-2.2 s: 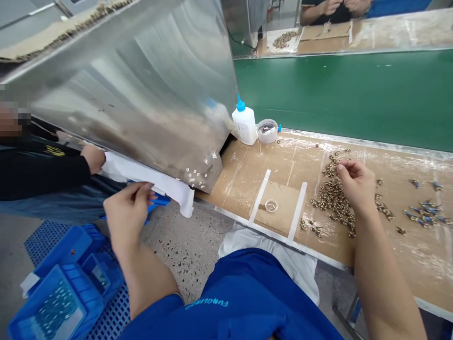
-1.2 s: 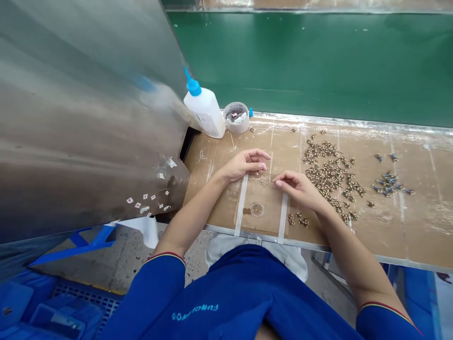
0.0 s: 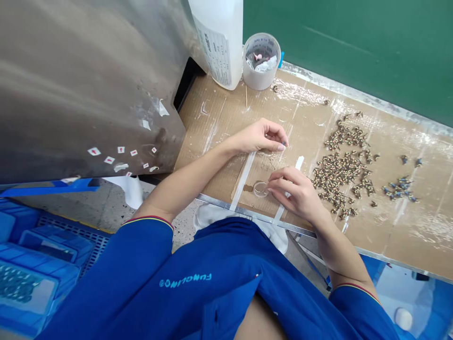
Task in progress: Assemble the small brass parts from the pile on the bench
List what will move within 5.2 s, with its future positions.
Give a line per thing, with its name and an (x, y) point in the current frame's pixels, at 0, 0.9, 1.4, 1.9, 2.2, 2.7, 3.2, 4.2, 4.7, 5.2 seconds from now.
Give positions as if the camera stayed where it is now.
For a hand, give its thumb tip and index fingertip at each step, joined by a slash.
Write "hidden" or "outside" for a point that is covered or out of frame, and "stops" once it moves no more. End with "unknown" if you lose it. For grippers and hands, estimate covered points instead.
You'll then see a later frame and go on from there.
thin wooden toothpick: (265, 191) (300, 156) (297, 158) (295, 159) (295, 158) (269, 187) hidden hidden hidden hidden
small blue insert: (285, 146) (287, 159) (286, 161) (286, 161) (286, 160) (286, 159) (286, 160) (288, 157) stops
left hand: (286, 153)/(284, 149) (284, 165)/(285, 163) (283, 165)/(284, 164) (284, 165)/(283, 164) (284, 165)/(283, 165) (283, 163)/(283, 164) (284, 163)/(283, 163) (285, 159)/(286, 160) (286, 158)/(285, 161) (287, 158)/(283, 161)
right hand: (269, 187)/(265, 191) (318, 153)/(315, 157) (307, 155)/(305, 159) (304, 157)/(301, 160) (302, 158)/(301, 162) (270, 188)/(269, 192) (322, 164)/(319, 163) (295, 157)/(292, 152) (296, 151)/(297, 154) (290, 154)/(292, 157)

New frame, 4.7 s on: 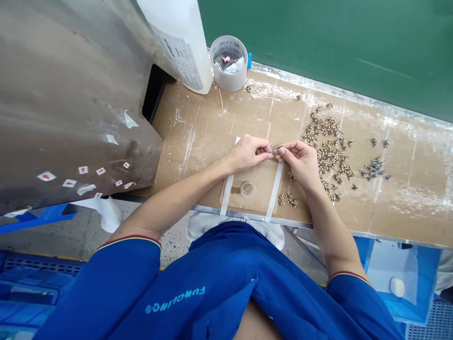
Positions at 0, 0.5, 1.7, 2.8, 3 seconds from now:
left hand: (269, 156)/(268, 159) (270, 156)/(266, 159) (272, 155)/(270, 157) (272, 154)/(266, 160) (264, 140)/(258, 147)

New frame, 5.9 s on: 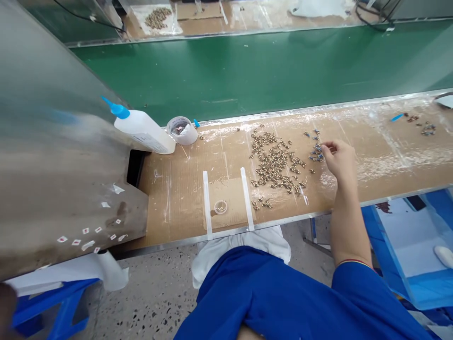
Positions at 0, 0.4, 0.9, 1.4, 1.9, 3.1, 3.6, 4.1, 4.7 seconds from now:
right hand: (320, 145)/(318, 147) (313, 160)/(307, 159) (312, 160)/(305, 160) (332, 138)/(326, 134) (315, 154)/(312, 153) (314, 154)/(309, 153) (314, 154)/(309, 154) (314, 154)/(308, 154) (318, 160)/(312, 157)

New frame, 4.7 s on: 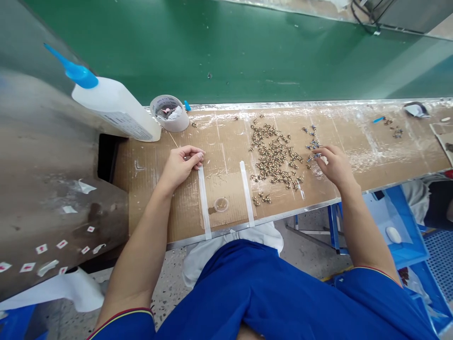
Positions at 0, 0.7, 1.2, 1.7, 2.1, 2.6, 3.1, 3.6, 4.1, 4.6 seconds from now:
assembled brass and blue piece: hidden hidden hidden hidden hidden hidden hidden (306, 146) (299, 167) (303, 175)
right hand: (316, 157)/(310, 153) (311, 160)/(305, 162) (318, 160)/(313, 156) (315, 160)/(311, 158) (319, 161)/(313, 158) (321, 161)/(313, 159) (319, 162)/(314, 160) (307, 149)/(299, 153) (300, 165)/(288, 171) (295, 174)/(286, 180)

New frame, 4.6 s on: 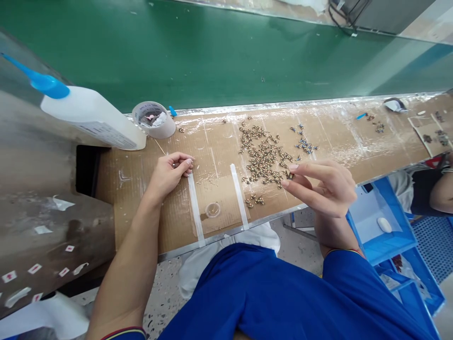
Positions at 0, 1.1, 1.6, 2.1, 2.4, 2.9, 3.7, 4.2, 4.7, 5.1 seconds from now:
thin wooden toothpick: hidden hidden (220, 181) (213, 208) (210, 210) (211, 209) (210, 212) (212, 211) (218, 190) (220, 170)
small blue insert: hidden (190, 162) (194, 163) (198, 166) (200, 163) (203, 163) (205, 163) (204, 163) (214, 172) (217, 175)
left hand: (192, 160)/(193, 162) (193, 158)/(189, 163) (197, 158)/(188, 164) (200, 169)/(196, 167) (203, 166)/(200, 165) (208, 165)/(206, 166) (208, 166)/(205, 165) (208, 166)/(205, 166) (219, 175)/(214, 174) (222, 178)/(217, 177)
right hand: (282, 175)/(274, 181) (258, 129)/(254, 127) (221, 179)/(222, 180) (211, 209)/(212, 206) (211, 210)/(214, 212) (215, 216)/(211, 209) (210, 215)/(213, 214) (209, 213)/(213, 214) (213, 183)/(220, 185) (221, 163)/(225, 165)

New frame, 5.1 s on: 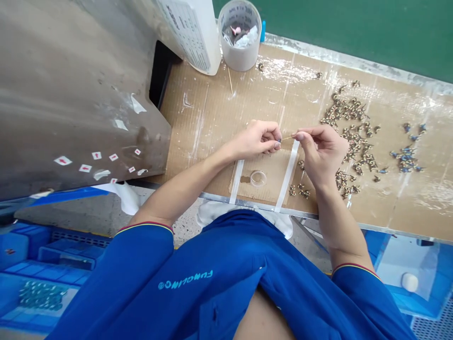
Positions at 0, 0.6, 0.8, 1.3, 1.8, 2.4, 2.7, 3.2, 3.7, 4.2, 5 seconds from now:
thin wooden toothpick: (288, 138) (285, 140) (285, 139) (284, 142) (292, 148) hidden hidden hidden hidden hidden hidden
small blue insert: (279, 142) (278, 142) (278, 142) (277, 141) (278, 144) (278, 141) (279, 141) (279, 138) (279, 131) (280, 132) (278, 140)
small brass part: hidden hidden hidden hidden hidden hidden hidden (310, 125) (293, 131) (286, 129) (281, 137)
left hand: (282, 148)/(277, 145) (281, 149)/(278, 146) (279, 148)/(277, 147) (283, 149)/(274, 150) (277, 149)/(275, 149) (278, 145)/(275, 144) (278, 145)/(275, 144) (279, 143)/(276, 142) (277, 137)/(278, 139) (279, 135)/(276, 139) (275, 139)/(269, 145)
right hand: (298, 130)/(295, 135) (289, 135)/(289, 140) (288, 137)/(288, 142) (285, 141)/(286, 144) (296, 148)/(295, 152) (307, 134)/(303, 133) (314, 132)/(310, 130) (309, 127)/(307, 132) (292, 130)/(293, 132) (285, 131)/(283, 133) (280, 140)/(281, 144)

